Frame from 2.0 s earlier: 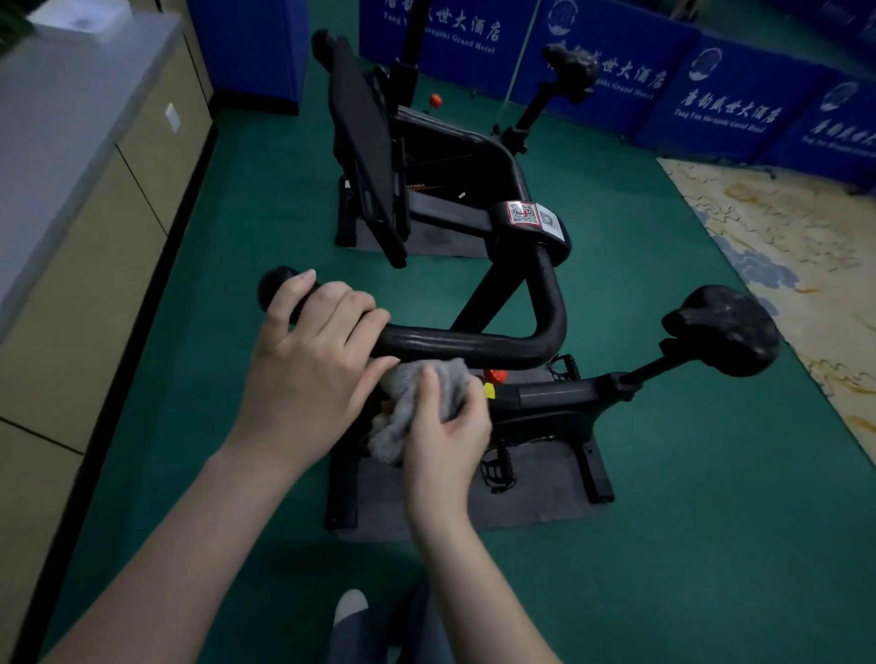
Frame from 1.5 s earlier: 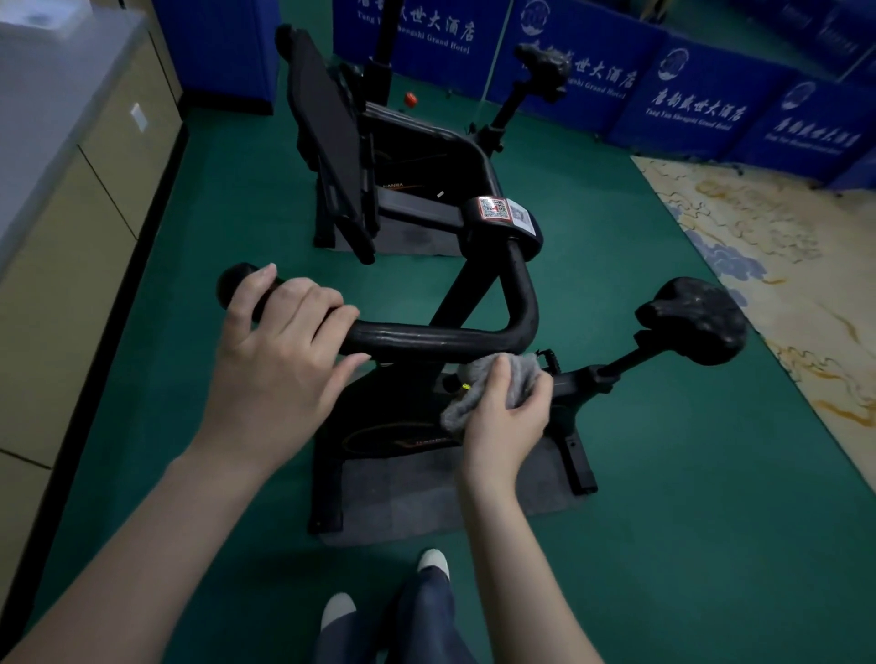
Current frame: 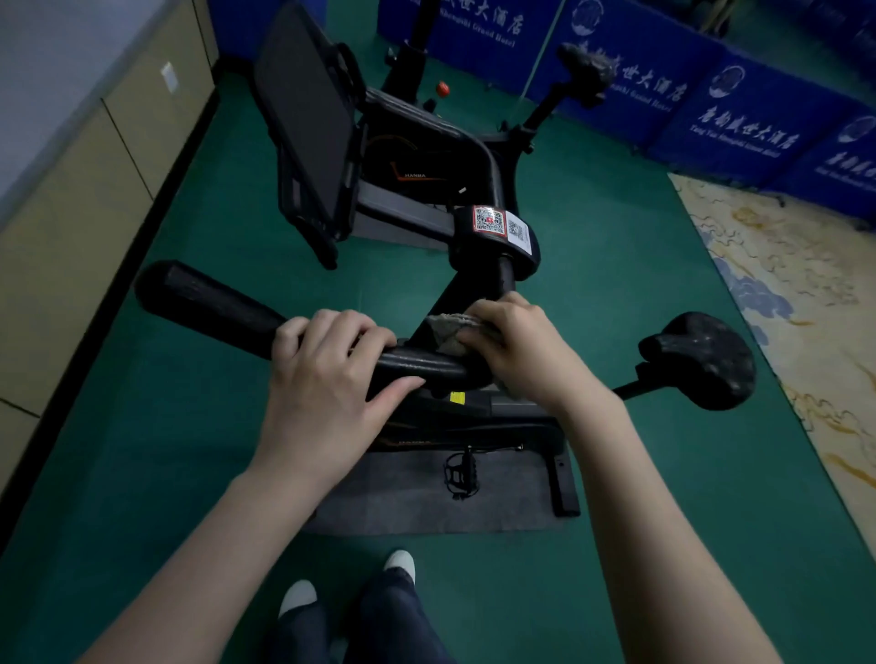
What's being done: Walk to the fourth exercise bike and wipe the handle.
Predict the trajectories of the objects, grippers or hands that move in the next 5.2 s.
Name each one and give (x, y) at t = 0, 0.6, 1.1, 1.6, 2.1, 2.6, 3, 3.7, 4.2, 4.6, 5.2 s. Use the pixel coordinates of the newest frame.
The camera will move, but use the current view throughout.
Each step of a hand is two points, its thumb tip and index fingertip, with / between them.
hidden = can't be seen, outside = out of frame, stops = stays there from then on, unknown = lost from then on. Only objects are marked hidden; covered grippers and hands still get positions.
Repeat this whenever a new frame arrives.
gray cleaning cloth: (453, 331) (499, 335) (522, 320) (531, 307) (532, 284) (531, 283) (481, 276) (466, 297) (470, 299) (485, 271) (506, 296)
left hand: (413, 377)/(381, 347) (468, 363)/(430, 350) (471, 361)/(434, 352) (470, 365)/(433, 355) (474, 365)/(435, 351) (517, 367)/(479, 354) (526, 361)/(488, 352) (522, 358)/(483, 349) (525, 359)/(486, 349) (527, 357)/(487, 349) (524, 402)/(482, 390)
right hand: (459, 328)/(464, 331) (506, 352)/(507, 335) (526, 318)/(530, 307) (535, 306)/(525, 308) (527, 286)/(521, 283) (525, 285)/(521, 294) (490, 270)/(481, 267) (459, 305)/(454, 305) (465, 291)/(458, 295) (505, 258)/(495, 255) (517, 279)/(501, 273)

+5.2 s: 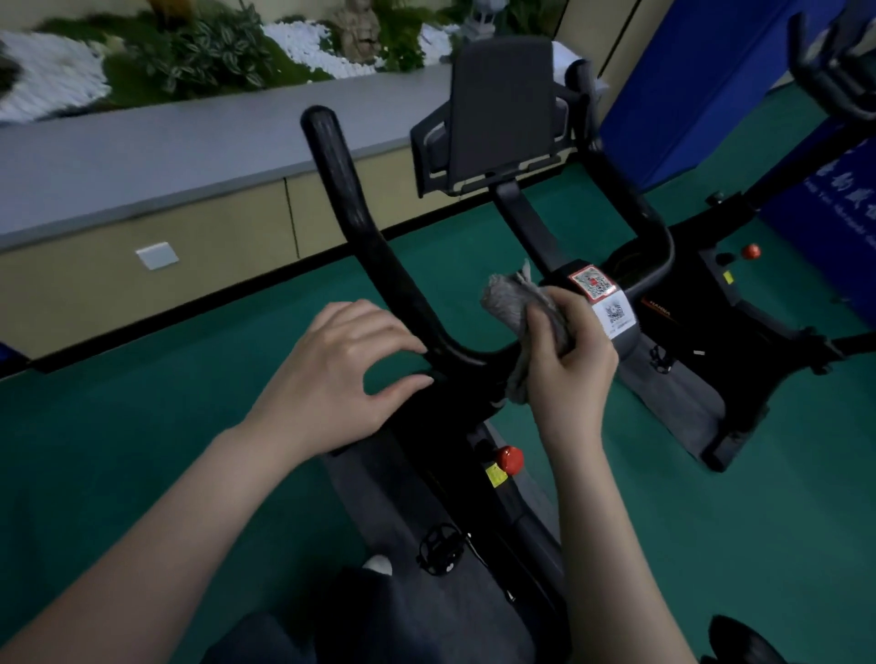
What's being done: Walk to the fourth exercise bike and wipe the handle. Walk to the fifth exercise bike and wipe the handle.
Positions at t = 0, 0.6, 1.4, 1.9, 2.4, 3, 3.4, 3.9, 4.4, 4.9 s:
gray cleaning cloth: (520, 315) outside hidden hidden hidden hidden hidden hidden hidden hidden
left hand: (432, 378)/(424, 353) outside outside unknown
right hand: (538, 305)/(533, 294) (4, 443)/outside unknown

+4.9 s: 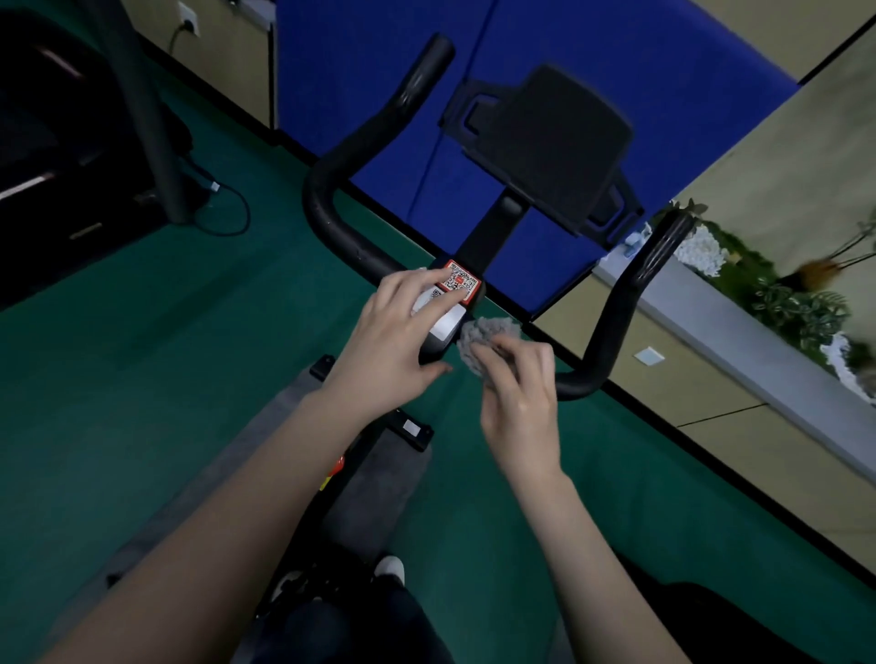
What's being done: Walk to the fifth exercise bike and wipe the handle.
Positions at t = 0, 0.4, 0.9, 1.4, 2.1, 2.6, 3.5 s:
gray cleaning cloth: (485, 342) (500, 333) (503, 330) (534, 354) (441, 389) (492, 401) (570, 356)
left hand: (450, 367)/(459, 287) (448, 366)/(457, 286) (449, 365)/(459, 286) (453, 366)/(458, 289) (446, 353)/(473, 297) (441, 349)/(475, 297) (499, 372)/(488, 331)
right hand: (501, 366)/(485, 342) (495, 310)/(485, 312) (493, 317)/(488, 319) (541, 358)/(541, 340) (449, 365)/(449, 364) (512, 388)/(505, 391) (565, 351)/(568, 350)

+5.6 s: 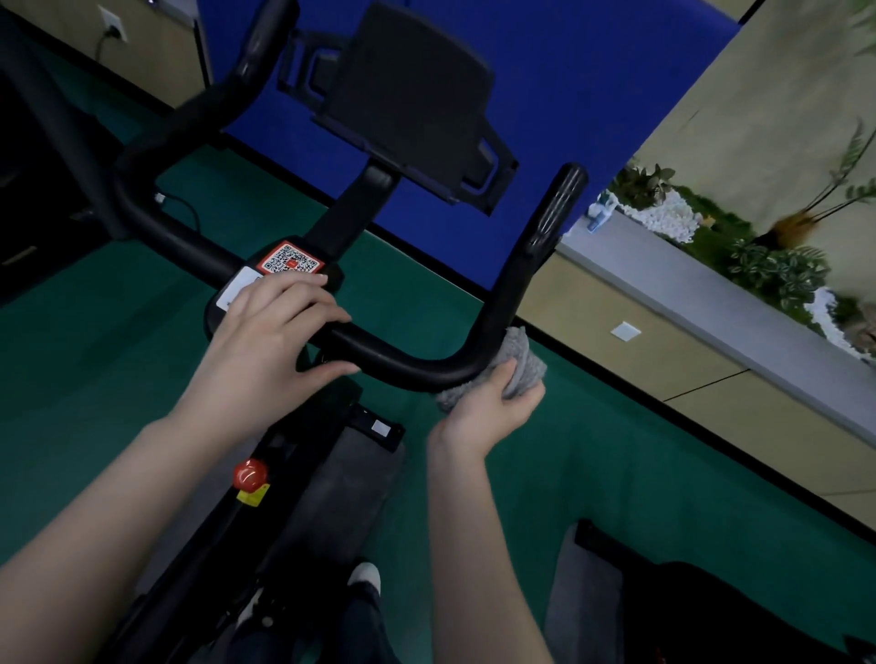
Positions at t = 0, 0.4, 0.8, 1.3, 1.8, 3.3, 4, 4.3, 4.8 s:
gray cleaning cloth: hidden (451, 400) (459, 400) (447, 413) (523, 350) (463, 297) (502, 278) (505, 290) (536, 283)
left hand: (360, 364)/(344, 321) (388, 389)/(369, 329) (454, 393)/(433, 355) (455, 385)/(439, 354) (450, 385)/(436, 359) (462, 381)/(435, 362) (511, 345)/(473, 333) stops

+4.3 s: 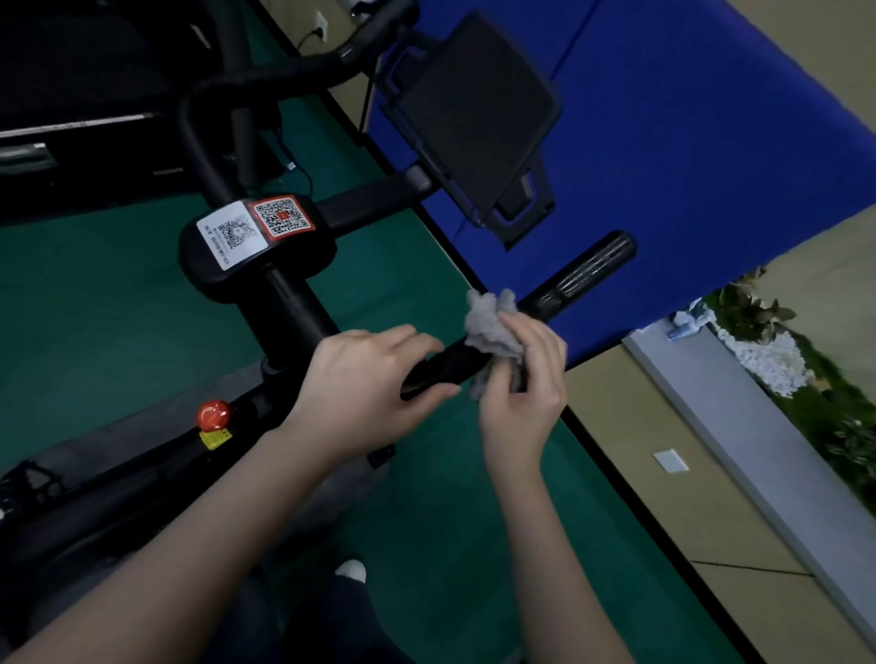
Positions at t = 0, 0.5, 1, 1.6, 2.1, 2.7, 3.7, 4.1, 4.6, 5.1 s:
gray cleaning cloth: (493, 330) (531, 337) (542, 336) (524, 353) (494, 385) (473, 391) (533, 347) (552, 331) (565, 303) (568, 277)
left hand: (459, 383)/(436, 357) (462, 381)/(441, 355) (460, 383)/(438, 355) (484, 380)/(455, 339) (499, 370)/(482, 320) (493, 369)/(481, 326) (486, 364)/(469, 330) (486, 362)/(472, 335) (505, 346)/(473, 325) (529, 335)/(517, 300)
right hand: (513, 356)/(506, 319) (538, 346)/(549, 331) (544, 343)/(551, 338) (527, 357)/(531, 348) (496, 379)/(491, 380) (479, 372)/(473, 349) (543, 339)/(537, 330) (564, 314)/(577, 308) (553, 308)/(564, 298) (570, 282)/(571, 263)

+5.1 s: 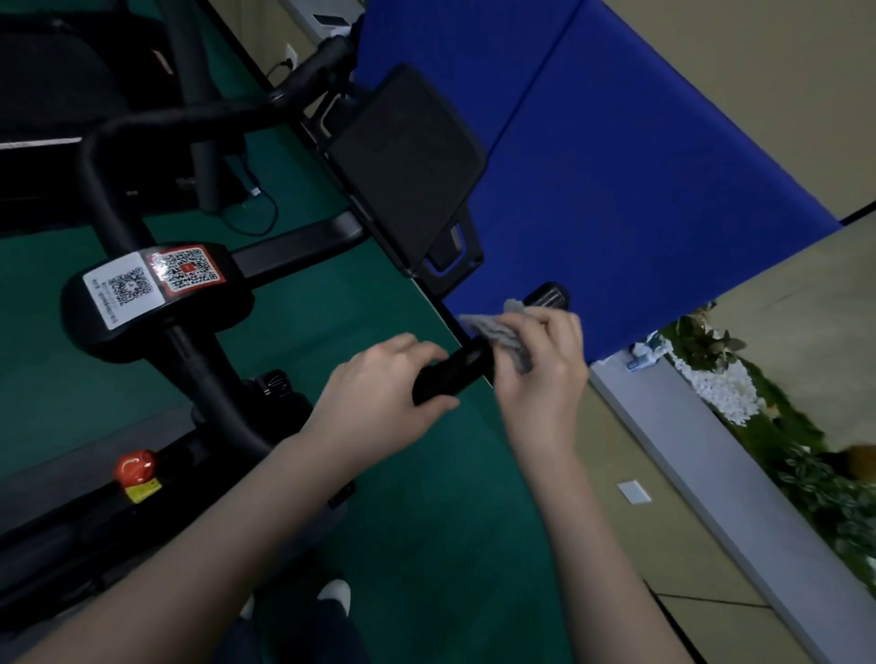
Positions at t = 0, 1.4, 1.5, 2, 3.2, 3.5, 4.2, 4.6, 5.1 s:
gray cleaning cloth: (501, 333) (509, 314) (478, 330) (479, 305) (477, 316) (530, 283) (525, 353) (503, 371) (507, 438)
left hand: (460, 395)/(450, 355) (461, 393)/(454, 349) (462, 392)/(455, 349) (461, 392)/(453, 347) (463, 390)/(452, 351) (470, 389)/(457, 350) (494, 365)/(492, 323) (487, 368)/(488, 329) (478, 381)/(479, 345)
right hand: (504, 337)/(504, 319) (507, 316)/(506, 307) (480, 334)/(476, 325) (474, 317)/(474, 319) (486, 317)/(483, 317) (535, 291)/(532, 282) (558, 320)/(538, 308) (517, 338)/(497, 323) (522, 418)/(512, 407)

